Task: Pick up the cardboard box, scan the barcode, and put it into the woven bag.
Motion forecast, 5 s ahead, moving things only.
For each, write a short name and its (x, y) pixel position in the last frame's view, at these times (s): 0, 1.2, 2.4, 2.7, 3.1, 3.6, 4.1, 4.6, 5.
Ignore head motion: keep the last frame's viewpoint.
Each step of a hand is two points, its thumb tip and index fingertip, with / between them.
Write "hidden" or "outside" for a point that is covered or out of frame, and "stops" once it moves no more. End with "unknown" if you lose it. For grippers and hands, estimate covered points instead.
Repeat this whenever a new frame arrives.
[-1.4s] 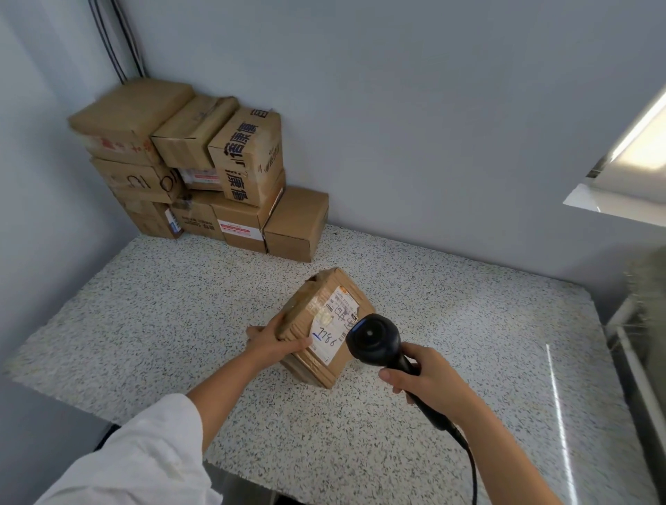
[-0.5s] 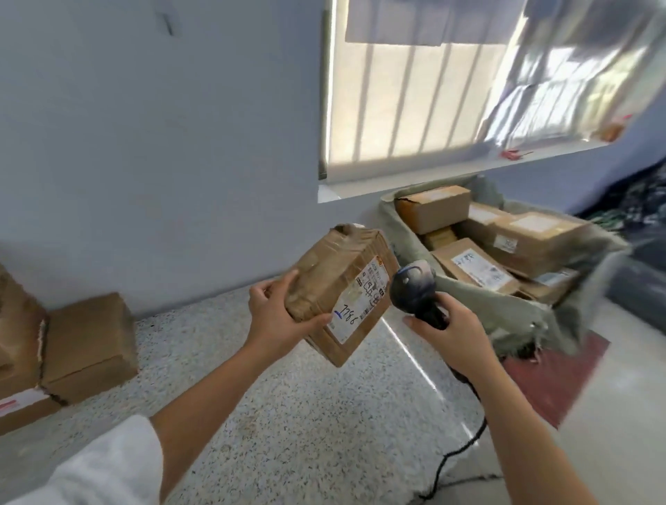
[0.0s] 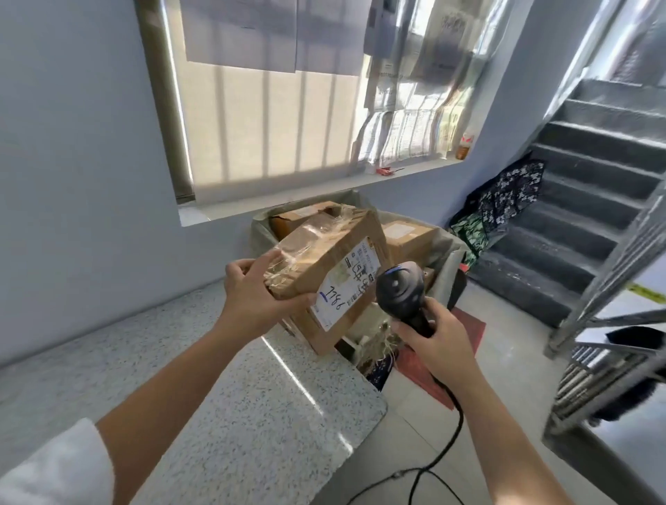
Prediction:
black corded barcode scanner: (405, 298) (409, 226) (387, 237) (356, 269) (253, 377) outside outside outside outside
worn taped cardboard box with handwritten label: (331, 276) (333, 234) (334, 236) (334, 236) (334, 236) hidden hidden hidden hidden
left hand: (313, 296)/(282, 248) (331, 246)/(316, 224) (307, 275)/(295, 265) (272, 324)/(277, 344) (158, 486)/(124, 473) outside outside outside outside
right hand: (390, 324)/(399, 303) (402, 241)/(408, 231) (386, 253)/(385, 235) (360, 290)/(353, 272) (268, 411)/(252, 379) outside outside outside outside

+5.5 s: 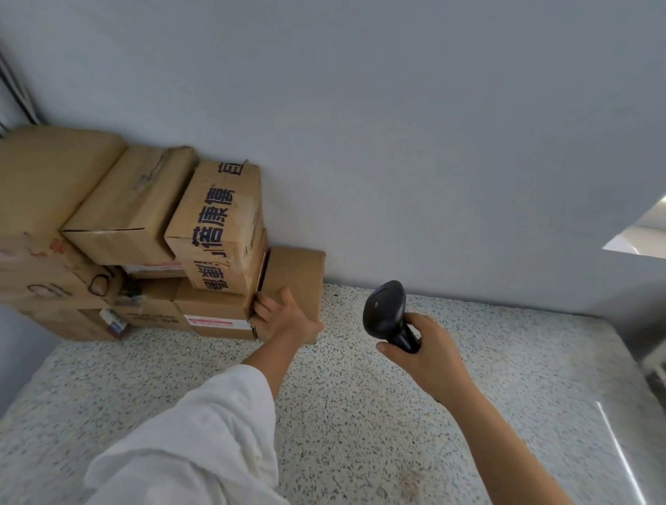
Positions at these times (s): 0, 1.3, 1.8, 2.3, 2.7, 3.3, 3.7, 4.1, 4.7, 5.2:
black corded barcode scanner: (389, 317) (445, 465) (436, 466) (402, 494) (385, 483) (405, 476) (407, 491) (408, 487) (455, 468) outside
plain oblong cardboard box with white label: (292, 288) (320, 426) (305, 422) (294, 431) (286, 439) (297, 440) (305, 445) (309, 447) (346, 448) (493, 467)
left hand: (323, 326)/(284, 288) (287, 456)/(271, 424) (314, 459)/(268, 404) (290, 461)/(246, 402) (283, 474)/(236, 432) (284, 474)/(256, 449) (285, 472)/(262, 444) (287, 470)/(263, 443) (328, 460)/(287, 430) (450, 460)/(391, 407)
right hand: (377, 340)/(389, 315) outside/(441, 460) outside/(432, 465) outside/(404, 504) outside outside/(411, 501) outside outside/(406, 495) outside/(450, 463) outside/(637, 500)

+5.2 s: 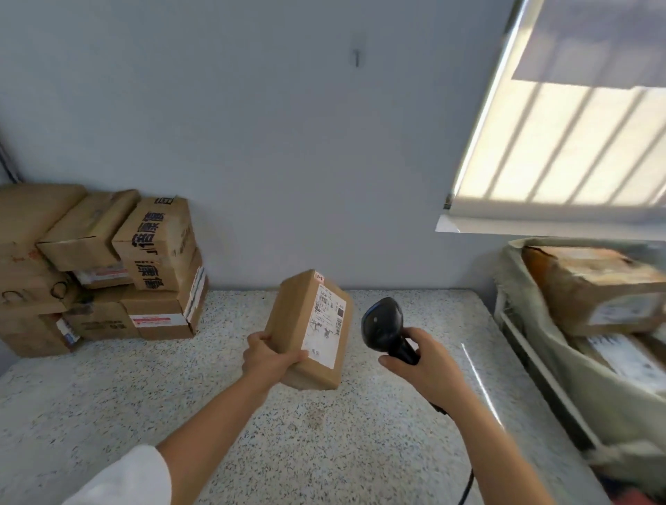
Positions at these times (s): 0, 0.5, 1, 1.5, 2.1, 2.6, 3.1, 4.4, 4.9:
black corded barcode scanner: (387, 331) (604, 438) outside outside outside outside outside (199, 351) (211, 250)
plain oblong cardboard box with white label: (309, 330) (485, 356) outside outside outside outside outside hidden hidden
left hand: (307, 355)/(272, 335) (455, 375)/(427, 320) outside/(626, 348) outside/(655, 303) (653, 355)/(632, 308) (657, 353)/(632, 312) (591, 399)/(565, 370) (117, 392)/(95, 354) (159, 267)/(114, 245)
right hand: (378, 354)/(387, 332) (564, 459)/(595, 435) outside outside outside outside outside (176, 391)/(203, 350) (196, 272)/(216, 251)

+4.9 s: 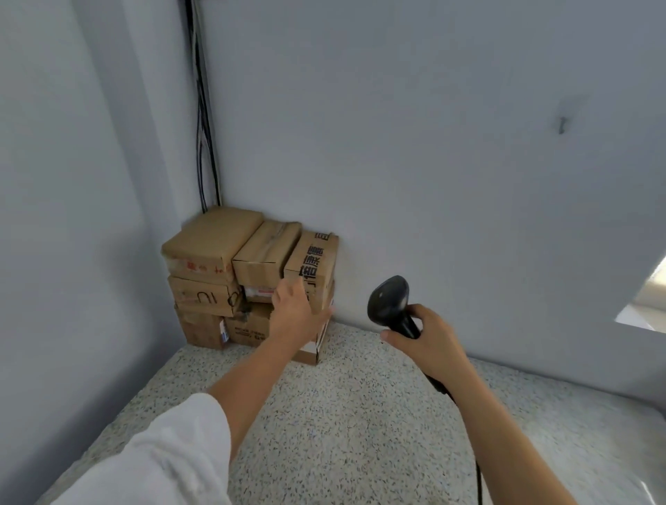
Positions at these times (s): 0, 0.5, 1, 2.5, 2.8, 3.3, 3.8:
black corded barcode scanner: (392, 307) (407, 290) (409, 299) outside outside outside outside
cardboard box with dark Chinese lettering: (312, 268) (312, 268) (321, 279) outside outside (333, 489) (337, 486)
left hand: (331, 306)/(297, 276) (332, 281)/(297, 258) (334, 297)/(301, 269) outside outside (285, 504)/(273, 469) outside/(320, 461)
right hand: (379, 328)/(393, 308) (396, 307)/(405, 293) (398, 315)/(410, 300) outside outside outside outside

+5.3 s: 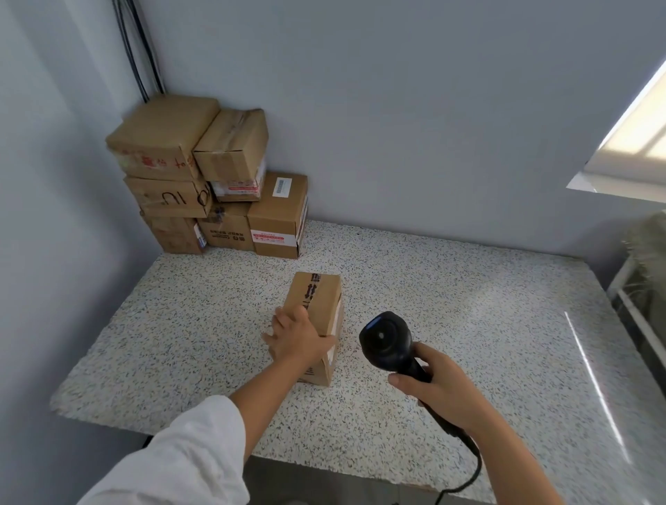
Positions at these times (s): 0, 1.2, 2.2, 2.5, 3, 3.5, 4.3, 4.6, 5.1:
black corded barcode scanner: (391, 348) (358, 372) (350, 373) (351, 372) (360, 370) (364, 359) (508, 383) outside outside
cardboard box with dark Chinese lettering: (313, 324) (306, 349) (308, 348) (307, 347) (304, 346) (304, 345) (392, 320) (538, 367) outside
left hand: (331, 338)/(302, 315) (291, 363)/(240, 331) (291, 363)/(263, 335) (294, 358)/(269, 323) (252, 356)/(303, 296) (252, 364)/(307, 300) (355, 365)/(373, 284) (490, 427)/(505, 316) outside
right hand: (384, 378)/(388, 358) (356, 401)/(359, 384) (350, 400)/(353, 381) (350, 399)/(353, 378) (353, 398)/(359, 371) (355, 388)/(366, 368) (481, 409)/(503, 388) outside outside

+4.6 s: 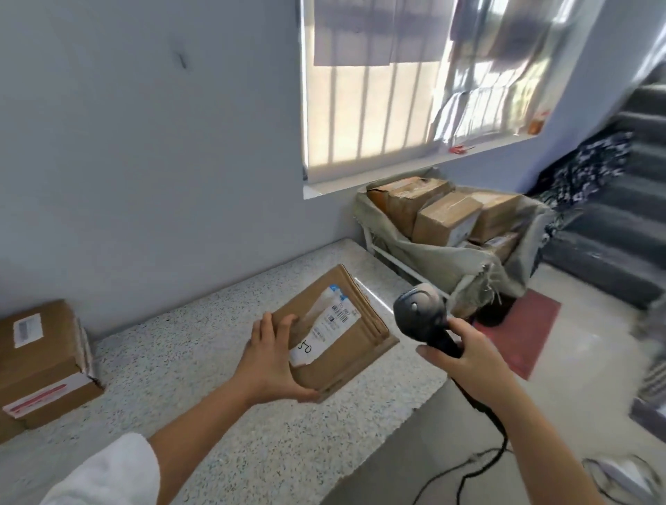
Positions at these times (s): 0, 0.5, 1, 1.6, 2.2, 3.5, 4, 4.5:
black corded barcode scanner: (426, 320) (597, 267) (582, 193) (570, 187) (543, 192) (543, 198) (559, 202) (521, 227)
cardboard box with dark Chinese lettering: (328, 332) (512, 235) (514, 181) (529, 193) (516, 209) (521, 211) (539, 210) (541, 211)
left hand: (323, 397)/(294, 313) (486, 297)/(439, 227) (498, 228)/(470, 175) (512, 236)/(490, 190) (485, 254)/(476, 214) (499, 237)/(475, 208) (508, 226)/(488, 208) (483, 269)/(446, 266)
right hand: (414, 351)/(422, 329) (585, 295)/(588, 270) (571, 214)/(575, 200) (567, 202)/(564, 192) (546, 203)/(538, 194) (547, 208)/(537, 200) (563, 215)/(551, 206) (529, 242)/(519, 236)

